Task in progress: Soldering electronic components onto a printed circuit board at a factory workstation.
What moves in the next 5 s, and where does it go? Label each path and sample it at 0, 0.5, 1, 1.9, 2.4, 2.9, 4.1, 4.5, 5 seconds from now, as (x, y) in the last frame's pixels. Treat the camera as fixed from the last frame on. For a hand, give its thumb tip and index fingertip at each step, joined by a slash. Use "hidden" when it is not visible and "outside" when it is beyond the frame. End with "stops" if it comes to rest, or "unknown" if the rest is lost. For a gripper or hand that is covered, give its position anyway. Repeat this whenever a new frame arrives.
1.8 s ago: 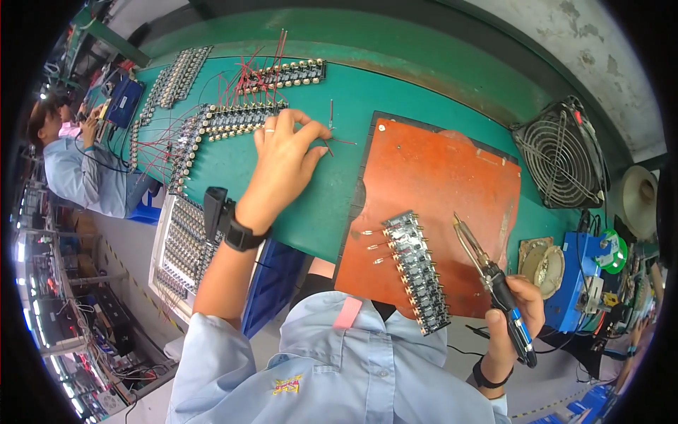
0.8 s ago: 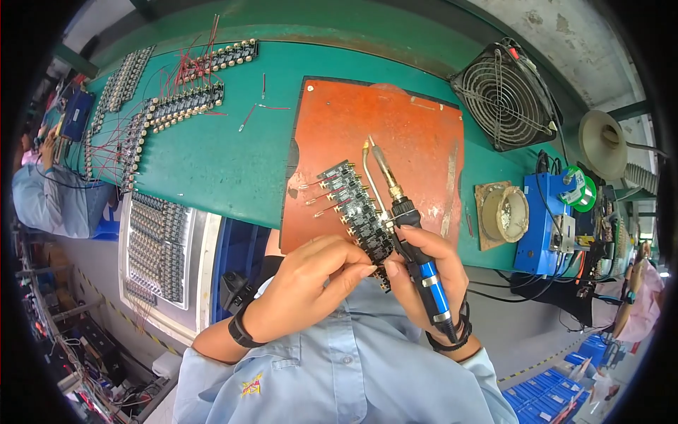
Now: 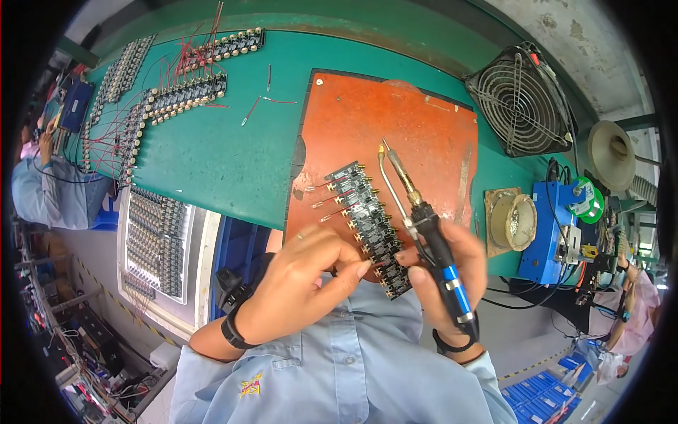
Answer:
black and blue soldering iron: (428, 228) (456, 280) (441, 274) (471, 236) (458, 233) (428, 244) (447, 285) (445, 285) (479, 269)
small LED with red leads: (379, 260) (354, 215) (348, 220) (337, 229) stops
small LED with red leads: (251, 111) (251, 111) (251, 111) hidden hidden (392, 276) (366, 229) stops
left hand: (360, 270)/(346, 270) (339, 226)/(331, 228) unknown
right hand: (408, 272)/(434, 229) (445, 313)/(471, 266) (432, 303)/(450, 263) (467, 269)/(483, 228) (455, 270)/(466, 220) (412, 291)/(429, 246) (439, 316)/(459, 276) (436, 310)/(455, 275) (462, 312)/(490, 264)

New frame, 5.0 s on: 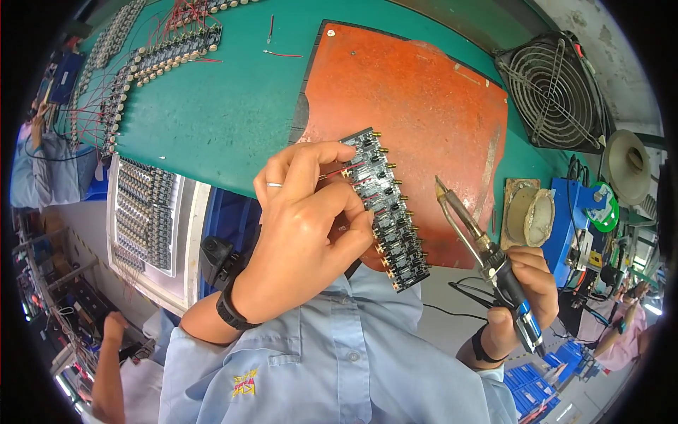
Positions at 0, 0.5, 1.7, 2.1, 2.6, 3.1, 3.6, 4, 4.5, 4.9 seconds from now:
black and blue soldering iron: (500, 272) (491, 246) (447, 228) (458, 225) (450, 231) (493, 279) (462, 296) (459, 293) (465, 296) (493, 276)
small LED with red leads: (378, 213) (356, 227) stops
small LED with red leads: (283, 54) (283, 59) (409, 283) (411, 278) (410, 277) (384, 236) (388, 232) (387, 232) (385, 233) (393, 231)
left hand: (356, 219)/(345, 222) (263, 64)/(259, 60) (385, 278)/(373, 276) (385, 272)/(373, 276) (381, 276)/(368, 280) (361, 236)/(350, 240) (357, 235)/(350, 239) (358, 236)/(350, 239) (359, 235)/(349, 240) (362, 240)/(353, 229)
right hand: (477, 320)/(511, 268) (481, 286)/(504, 241) (413, 278)/(444, 231) (425, 265)/(456, 228) (426, 272)/(453, 235) (477, 313)/(509, 267) (450, 331)/(476, 287) (448, 325)/(473, 285) (451, 328)/(479, 290) (474, 313)/(504, 268)

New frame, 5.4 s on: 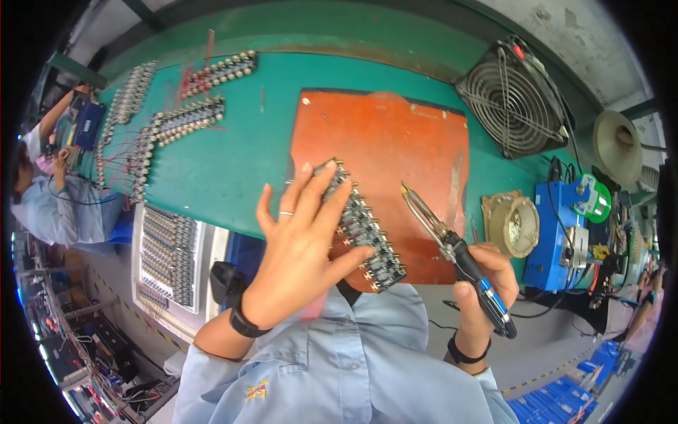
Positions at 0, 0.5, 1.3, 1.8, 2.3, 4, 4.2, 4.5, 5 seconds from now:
black and blue soldering iron: (461, 258) (463, 247) (425, 249) (425, 253) (427, 247) (440, 296) (457, 297) (447, 300) (468, 247)
small LED with red leads: (349, 248) (334, 242) stops
small LED with red leads: (263, 99) (263, 99) (385, 290) (390, 284) (384, 280) (366, 247) (367, 247) (367, 250) hidden
left hand: (362, 258)/(351, 189) (260, 109)/(252, 106) (363, 302)/(364, 297) (374, 293)/(367, 289) (366, 283)/(358, 283) (343, 252)/(339, 254) (343, 253)/(339, 253) (345, 256)/(340, 258) (378, 267)/(362, 199)
right hand: (456, 290)/(474, 252) (461, 278)/(474, 242) (409, 292)/(427, 247) (398, 287)/(415, 260) (410, 291)/(427, 254) (433, 322)/(451, 287) (442, 325)/(465, 286) (436, 333)/(458, 289) (468, 278)/(482, 238)

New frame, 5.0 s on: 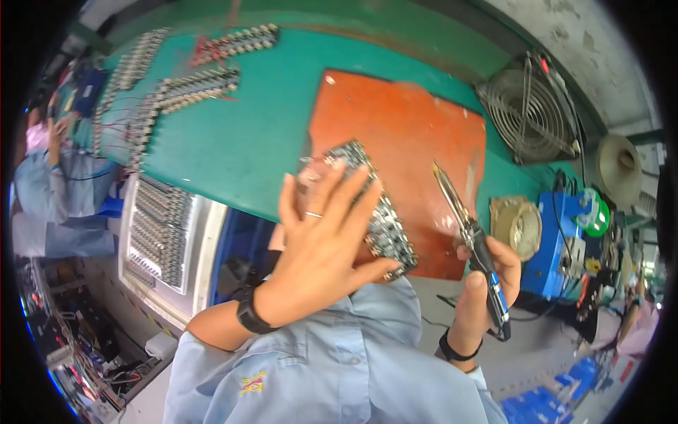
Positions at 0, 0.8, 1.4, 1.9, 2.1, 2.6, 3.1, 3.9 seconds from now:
black and blue soldering iron: (478, 247) (464, 221) (472, 231) (468, 231) (466, 228) (463, 232) (460, 258) (463, 258)
small LED with red leads: hidden hidden hidden (261, 160) (261, 160) (311, 210) (381, 275) (379, 256)
left hand: (385, 260)/(377, 189) (242, 107)/(236, 99) (257, 136)/(256, 129) (228, 135)/(230, 132) (243, 140)/(240, 140) (255, 166)/(248, 165) (375, 284)/(367, 265) (372, 264)/(357, 255)
right hand: (478, 278)/(491, 239) (469, 242)/(481, 212) (463, 243)/(478, 210) (465, 251)/(475, 219) (461, 247)/(474, 214) (460, 251)/(471, 216) (444, 310)/(463, 258) (447, 306)/(467, 256)

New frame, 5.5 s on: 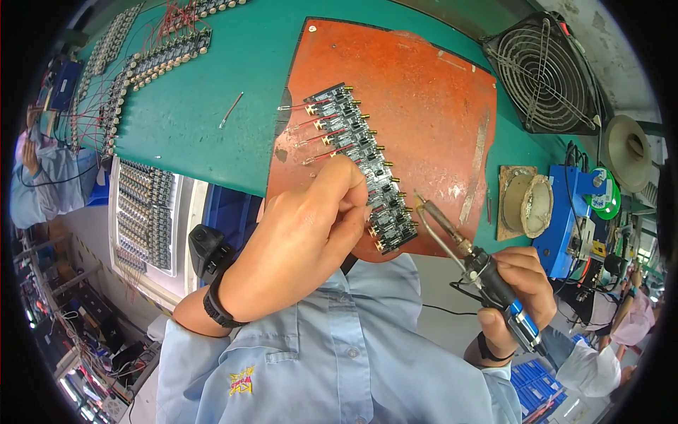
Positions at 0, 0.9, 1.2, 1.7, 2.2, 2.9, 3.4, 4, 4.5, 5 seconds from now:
black and blue soldering iron: (486, 277) (466, 277) (483, 278) (503, 264) (490, 255) (450, 222) (459, 229) (491, 288) (458, 296) (455, 294)
small LED with red leads: (373, 208) (375, 208) (375, 208) (346, 217) (346, 217) (346, 217) (346, 217) hidden hidden hidden
small LED with red leads: (231, 110) (231, 110) (231, 110) (231, 110) (241, 111) (411, 272) (409, 270) (383, 224) stops
left hand: (361, 208)/(344, 205) (361, 210)/(348, 204) (361, 210)/(348, 204) (238, 146)/(230, 144) (236, 118)/(229, 116) (399, 277)/(396, 266) (391, 268)/(379, 268) (360, 228)/(352, 231) (360, 229)/(353, 233) (362, 230)/(350, 237)
right hand: (468, 314)/(496, 266) (453, 309)/(477, 266) (470, 312)/(495, 267) (491, 299)/(511, 255) (487, 291)/(501, 246) (422, 269)/(453, 224) (430, 279)/(464, 237) (468, 320)/(509, 280) (444, 326)/(471, 286) (442, 326)/(468, 286)

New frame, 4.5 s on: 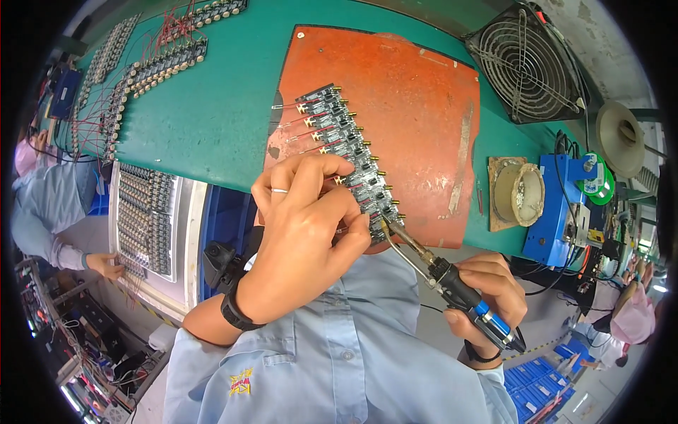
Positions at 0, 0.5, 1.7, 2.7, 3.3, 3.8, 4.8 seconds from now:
black and blue soldering iron: (452, 285) (449, 283) (527, 259) (494, 242) (498, 245) (492, 239) (482, 232)
long black circuit board strip: (350, 164) (350, 164) (341, 162) (351, 258) (352, 268) (356, 263) (362, 252)
left hand: (352, 223)/(344, 226) (354, 223)/(342, 229) (303, 113)/(283, 92) (243, 260)/(229, 224) (245, 263)/(230, 232) (253, 272)/(235, 235) (252, 257)/(253, 236)
right hand: (440, 316)/(465, 275) (437, 316)/(461, 275) (528, 284)/(532, 253) (457, 274)/(498, 225) (459, 284)/(504, 232) (460, 274)/(498, 223) (454, 264)/(485, 211)

